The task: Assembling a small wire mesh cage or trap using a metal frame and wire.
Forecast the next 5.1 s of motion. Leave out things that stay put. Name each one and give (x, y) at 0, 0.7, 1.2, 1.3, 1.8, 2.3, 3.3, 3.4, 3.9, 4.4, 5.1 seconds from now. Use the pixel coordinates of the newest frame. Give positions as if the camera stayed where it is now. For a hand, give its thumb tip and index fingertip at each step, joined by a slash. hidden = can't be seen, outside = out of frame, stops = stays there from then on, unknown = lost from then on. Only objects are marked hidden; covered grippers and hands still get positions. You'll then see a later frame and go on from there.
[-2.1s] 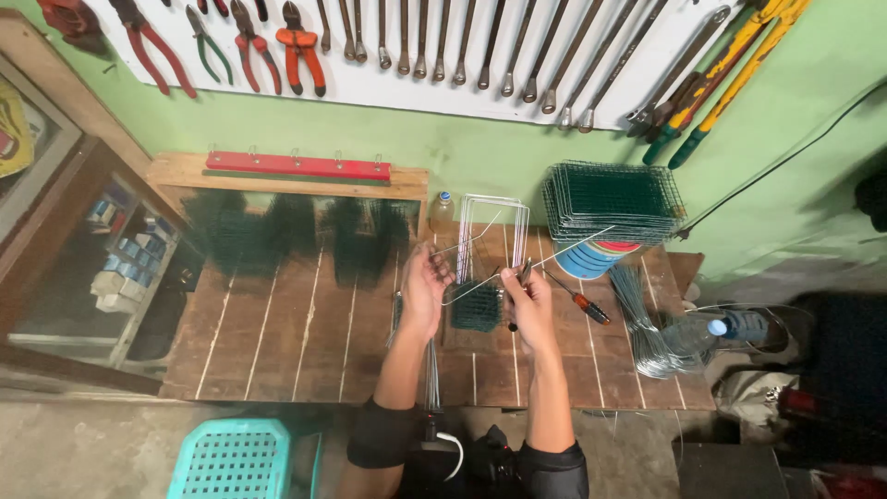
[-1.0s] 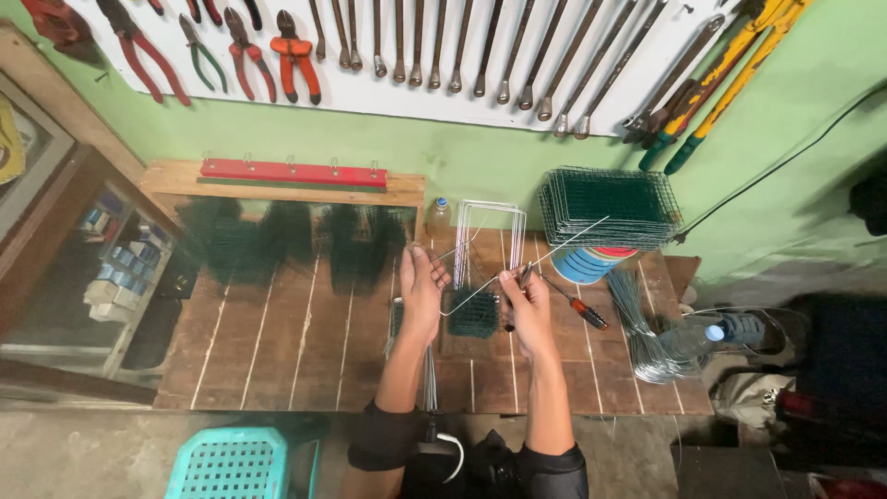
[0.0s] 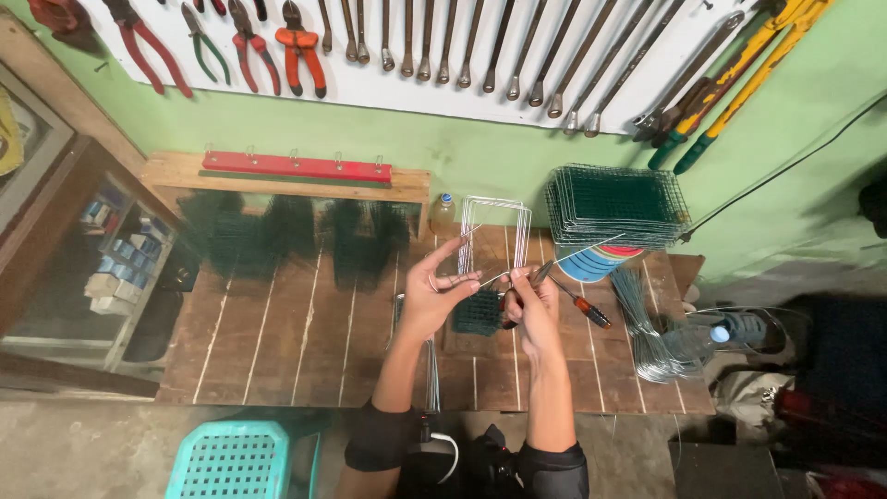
bent silver wire frame: (496, 274) (523, 266) (552, 255) (554, 254) (561, 256) (567, 259) (576, 255) (578, 257) (573, 259) stops
small green wire mesh piece: (473, 252) (504, 249) (529, 238) (533, 236) (539, 237) (547, 237) (555, 232) (550, 232) (548, 229) (542, 229) (538, 229)
red-handled pliers: (527, 291) (551, 283) (579, 276) (579, 274) (585, 280) (588, 277) (597, 277) (595, 279) stops
left hand: (473, 285)/(460, 238) (505, 274)/(494, 228) (533, 263)/(520, 215) (537, 262)/(524, 213) (544, 264)/(532, 215) (556, 266)/(547, 213) (569, 270)/(552, 233) (575, 270)/(570, 243) (568, 264)/(554, 232) (564, 265)/(546, 233) (563, 261)/(539, 225)
right hand: (518, 273)/(513, 278) (541, 265)/(536, 268) (573, 252)/(562, 261) (572, 254)/(561, 263) (577, 256)/(573, 259) (574, 260)/(570, 260) (589, 258)/(585, 257) (586, 260)/(582, 259) (581, 264)/(571, 265) stops

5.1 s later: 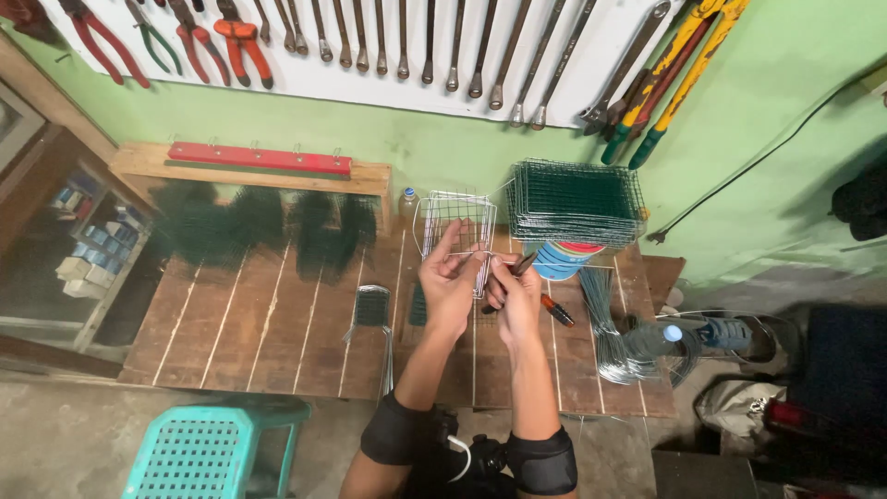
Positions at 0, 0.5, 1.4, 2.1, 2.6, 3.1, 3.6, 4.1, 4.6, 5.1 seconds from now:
bent silver wire frame: (489, 254) (489, 256) (496, 258) (490, 264) (493, 273) (494, 276) (497, 271) (491, 267) (471, 263) (487, 276)
red-handled pliers: (510, 277) (511, 281) (517, 286) (517, 287) (526, 256) (524, 256) (515, 265) (494, 276) (475, 279) (515, 255)
left hand: (480, 256)/(458, 220) (477, 253)/(456, 220) (491, 259)/(473, 226) (473, 254)/(457, 222) (485, 271)/(472, 235) (485, 271)/(473, 236) (484, 266)/(468, 230) (476, 263)/(456, 228) (466, 260)/(451, 233) (473, 269)/(462, 230)
right hand: (497, 260)/(495, 259) (494, 268)/(494, 262) (499, 263)/(501, 264) (494, 280)/(504, 267) (495, 278)/(512, 249) (493, 279)/(506, 250) (491, 263)/(498, 255) (482, 264)/(480, 262) (475, 269)/(453, 272) (489, 278)/(495, 252)

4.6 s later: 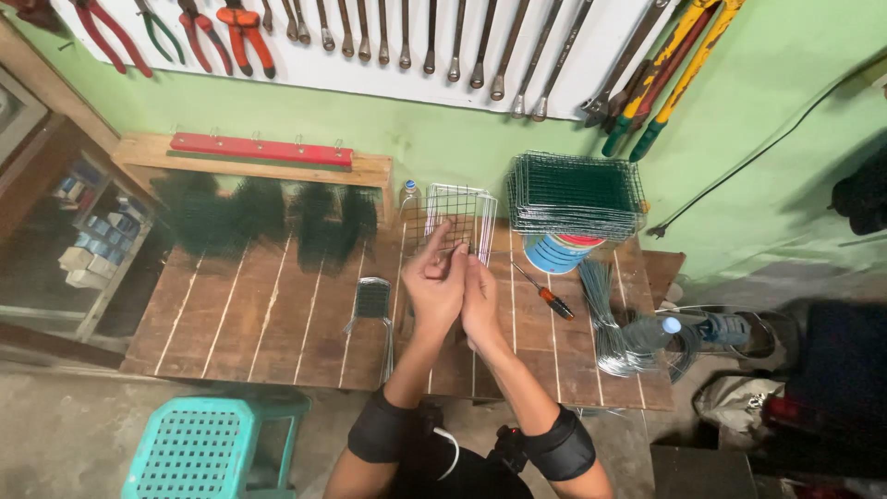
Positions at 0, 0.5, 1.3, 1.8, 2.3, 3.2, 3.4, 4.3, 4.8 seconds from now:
bent silver wire frame: (468, 254) (484, 267) (490, 266) (501, 259) (487, 249) (425, 232) (422, 236) (424, 245) (435, 249)
small green wire mesh piece: (439, 222) (456, 218) (458, 220) (463, 219) (453, 207) (393, 201) (391, 203) (403, 212) (418, 218)
red-handled pliers: (473, 270) (513, 246) (520, 250) (513, 261) (494, 262) (441, 256) (439, 258) (445, 263) (453, 269)
left hand: (463, 251)/(448, 224) (470, 260)/(459, 221) (476, 260)/(467, 217) (485, 256)/(467, 222) (468, 244)/(453, 210) (405, 233)/(394, 202) (404, 234)/(393, 203) (396, 228)/(390, 205) (390, 253)/(388, 215)
right hand: (473, 261)/(451, 264) (487, 269)/(492, 243) (487, 271)/(501, 250) (494, 256)/(501, 256) (480, 254)/(487, 248) (432, 236)/(428, 233) (428, 237)/(427, 234) (431, 246)/(433, 245) (450, 244)/(448, 246)

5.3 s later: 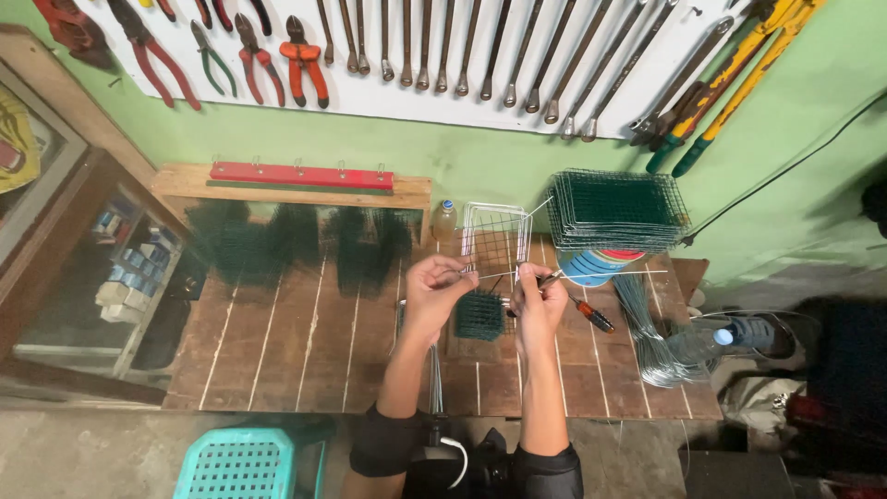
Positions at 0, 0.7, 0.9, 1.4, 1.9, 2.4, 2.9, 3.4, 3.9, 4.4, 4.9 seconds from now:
bent silver wire frame: (514, 272) (516, 246) (516, 243) (512, 249) (508, 248) (531, 278) (534, 283) (532, 269) (526, 260) stops
small green wire mesh piece: (495, 245) (491, 231) (490, 228) (488, 233) (493, 241) (500, 255) (504, 262) (495, 249) (497, 251) (496, 250) (503, 268)
red-handled pliers: (534, 291) (491, 293) (486, 290) (483, 291) (483, 292) (514, 268) (516, 273) (504, 291) (498, 300) stops
left hand: (473, 279)/(465, 268) (471, 273)/(465, 243) (470, 273)/(466, 245) (470, 273)/(463, 247) (466, 273)/(470, 253) (471, 291)/(472, 257) (476, 294)/(479, 259) (481, 287)/(477, 250) (481, 278)/(481, 255) (477, 277)/(478, 257) (475, 281)/(486, 273)
right hand: (525, 268)/(522, 271) (490, 289)/(488, 295) (485, 283)/(485, 301) (481, 282)/(475, 300) (481, 282)/(468, 304) (492, 291)/(499, 270) (488, 299)/(503, 273) (487, 288)/(500, 292) (490, 289)/(485, 299) stops

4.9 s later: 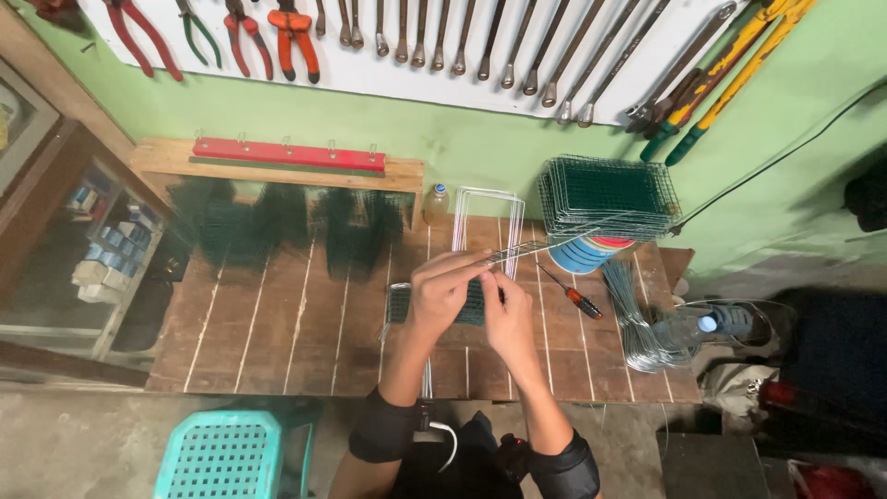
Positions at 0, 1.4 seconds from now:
bent silver wire frame: (521, 249) (505, 258)
small green wire mesh piece: (500, 255) (485, 225)
red-handled pliers: (499, 290) (522, 285)
left hand: (472, 268)/(483, 259) (477, 268)/(472, 236)
right hand: (485, 274)/(484, 287) (521, 261)/(516, 272)

